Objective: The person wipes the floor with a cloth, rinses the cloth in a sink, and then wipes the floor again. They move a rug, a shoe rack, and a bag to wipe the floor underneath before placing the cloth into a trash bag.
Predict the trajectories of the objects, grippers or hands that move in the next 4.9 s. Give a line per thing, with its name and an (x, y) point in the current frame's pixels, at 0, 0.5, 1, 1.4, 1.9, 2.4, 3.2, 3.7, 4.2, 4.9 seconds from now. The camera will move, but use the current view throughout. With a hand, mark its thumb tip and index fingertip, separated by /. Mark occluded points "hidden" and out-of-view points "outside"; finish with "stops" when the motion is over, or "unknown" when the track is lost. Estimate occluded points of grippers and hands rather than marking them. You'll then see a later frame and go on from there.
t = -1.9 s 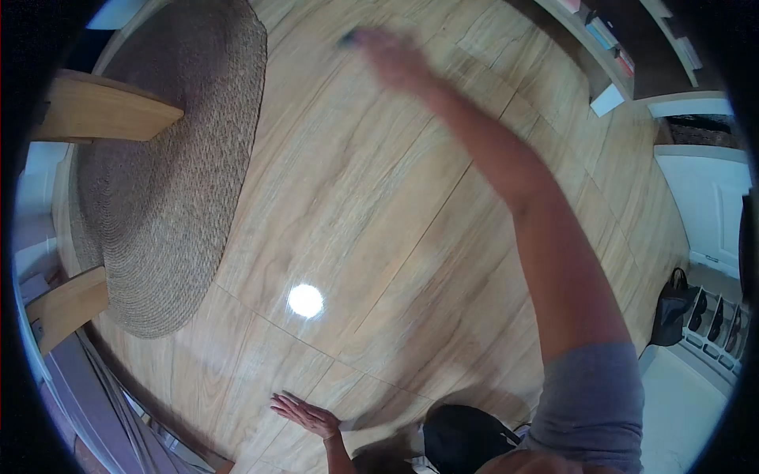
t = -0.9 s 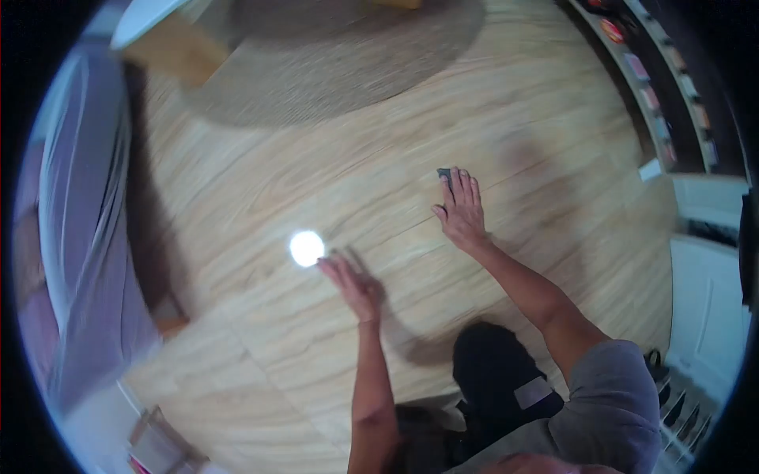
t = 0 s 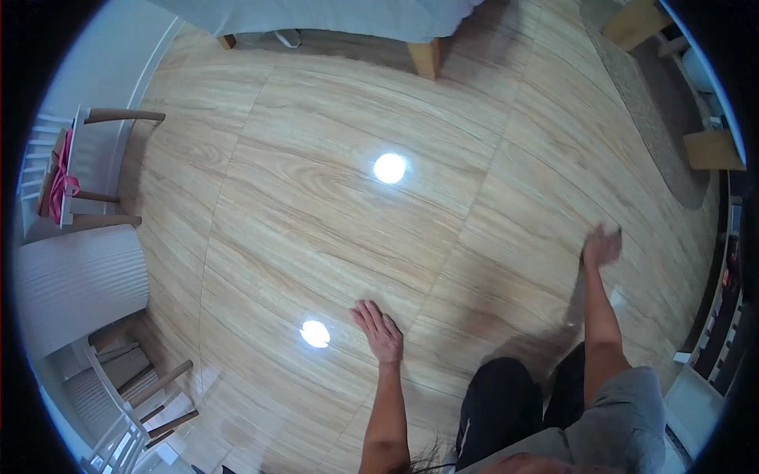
small dark gray cloth: (608, 231) (329, 139) (599, 286) (362, 210) (629, 352) (607, 334) (599, 383) (641, 386) (652, 393) (629, 440)
right hand: (596, 219)/(617, 223) (325, 165)/(330, 134) (586, 277)/(600, 277) (362, 238)/(363, 208) (614, 347)/(627, 340) (599, 343)/(606, 329) (592, 395)/(598, 383) (634, 381)/(645, 381) (649, 395)/(654, 390) (632, 435)/(633, 435)

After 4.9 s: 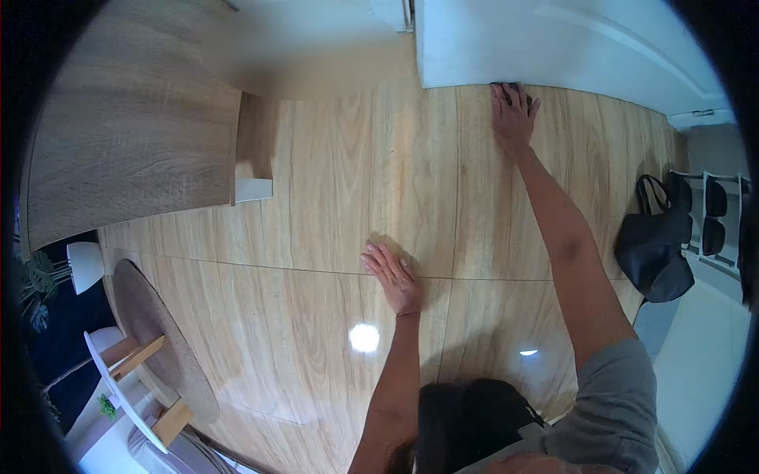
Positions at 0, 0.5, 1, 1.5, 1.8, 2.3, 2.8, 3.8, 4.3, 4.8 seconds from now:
small dark gray cloth: (512, 94) (374, 67) (383, 122) (616, 109) (475, 131) (576, 106) (678, 146) (619, 136) (606, 179) (587, 226)
black leather handbag: (653, 251) (653, 251) (653, 251) (653, 251) (653, 251) (653, 251) (653, 251) (653, 251) (666, 267) (682, 144)
white paneled door: (581, 45) (581, 45) (581, 45) (561, 25) (577, 23) hidden hidden hidden hidden hidden
left hand: (401, 256)/(381, 239) (403, 256)/(381, 240) (405, 253)/(385, 233) (479, 48)/(438, 19) (461, 28)/(423, 8) (568, 103)/(558, 77) (605, 139)/(600, 117) (657, 154)/(646, 127) (664, 262)/(670, 257) (692, 156)/(696, 150)
right hand: (494, 99)/(496, 82) (365, 82)/(361, 66) (391, 140)/(370, 130) (605, 112)/(613, 99) (479, 151)/(469, 137) (577, 122)/(572, 104) (673, 134)/(682, 136) (607, 139)/(612, 120) (584, 278)/(582, 258) (584, 242)/(582, 224)

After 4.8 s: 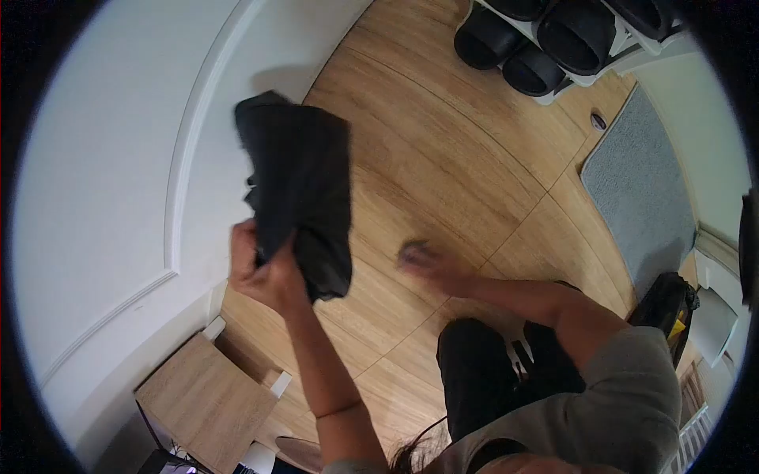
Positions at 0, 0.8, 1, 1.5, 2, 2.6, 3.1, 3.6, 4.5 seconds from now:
small dark gray cloth: (413, 254) (572, 123) (579, 105) (600, 62) (583, 54) (589, 46) (615, 94) (516, 190) (619, 255)
white shoe rack with slippers: (563, 36) (563, 36) (563, 36) outside outside (464, 18) outside outside outside
left hand: (291, 225)/(276, 229) (376, 156)/(331, 137) (508, 122)/(496, 106) (543, 97)/(528, 85) (484, 126)/(461, 107) (472, 135)/(457, 124) (533, 92)/(520, 82) (523, 111)/(507, 94) (484, 231)/(459, 207)
right hand: (420, 271)/(404, 263) (557, 133)/(561, 112) (565, 114)/(576, 89) (592, 63)/(595, 53) (576, 58)/(573, 47) (587, 56)/(581, 42) (615, 108)/(612, 91) (518, 210)/(506, 201) (602, 258)/(621, 247)

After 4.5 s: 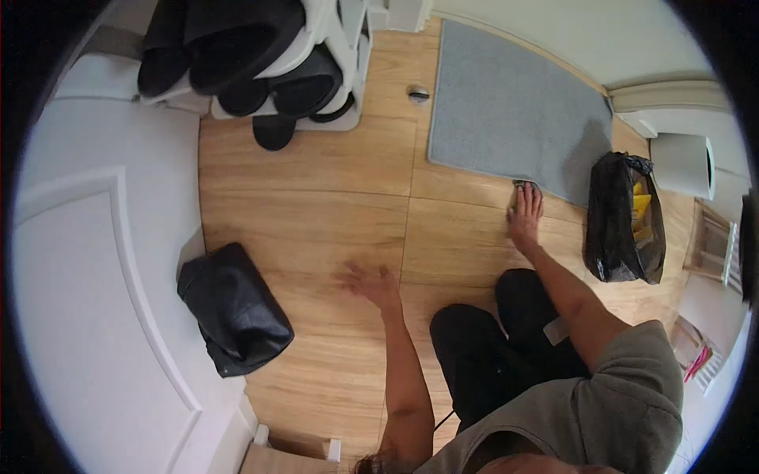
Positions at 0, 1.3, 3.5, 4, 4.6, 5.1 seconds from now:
small dark gray cloth: (524, 191) (454, 114) (536, 246) (547, 248) (582, 233) (564, 207)
gray doormat: (519, 109) (538, 115) (554, 127) stops
black plastic trash bag: (625, 218) (625, 218) (625, 218) (630, 225) (569, 104) (428, 104)
left hand: (379, 263)/(344, 261) (545, 98)/(541, 97) (658, 218)/(647, 194) (648, 215)/(651, 209) (640, 97)/(639, 82) (465, 107)/(444, 95)
right hand: (510, 205)/(520, 183) (450, 123)/(445, 113) (536, 258)/(534, 240) (540, 273)/(542, 251) (579, 250)/(577, 236) (550, 218)/(562, 197)

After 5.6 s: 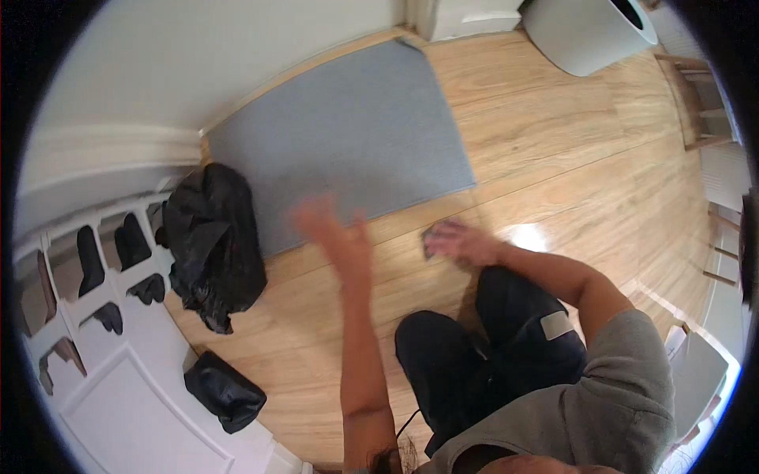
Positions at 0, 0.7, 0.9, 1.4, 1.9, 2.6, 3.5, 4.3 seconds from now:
small dark gray cloth: (439, 238) (508, 80) (437, 63) (353, 56) (422, 60) (402, 42) (510, 23) (449, 106)
gray doormat: (342, 140) (333, 132) (309, 130) (302, 137) (321, 140) (320, 142) (347, 135) (343, 132)
left hand: (359, 211)/(328, 192) (410, 127)/(407, 98) (365, 142)/(356, 110) (347, 142)/(321, 111) (381, 130)/(363, 104) (404, 118)/(375, 74) (451, 118)/(433, 85) (441, 114)/(417, 82)
right hand: (454, 253)/(429, 243) (488, 94)/(494, 71) (421, 76)/(422, 53) (344, 68)/(336, 56) (410, 66)/(412, 47) (389, 54)/(383, 40) (504, 16)/(505, 8) (440, 116)/(434, 109)

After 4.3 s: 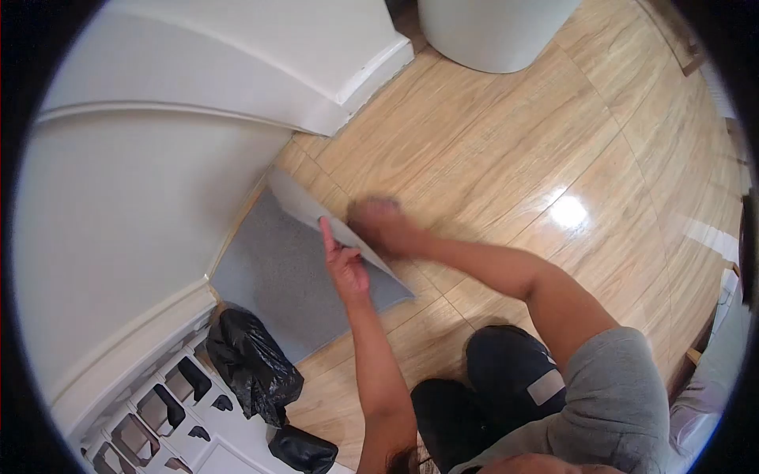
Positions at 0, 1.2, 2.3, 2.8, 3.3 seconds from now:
small dark gray cloth: (374, 211) (424, 297) (309, 391) (227, 388) (228, 409)
gray doormat: (302, 263) (296, 271) (280, 311) stops
black plastic trash bag: (254, 365) (254, 365) (239, 386) (244, 397) (246, 408)
left hand: (356, 248)/(325, 216) (355, 242)/(325, 210) (245, 426)/(231, 424) (228, 421)/(210, 416) (234, 411)/(233, 409)
right hand: (366, 231)/(360, 223) (427, 320)/(407, 312) (306, 391)/(297, 390) (233, 396)/(230, 388) (215, 416)/(214, 410)

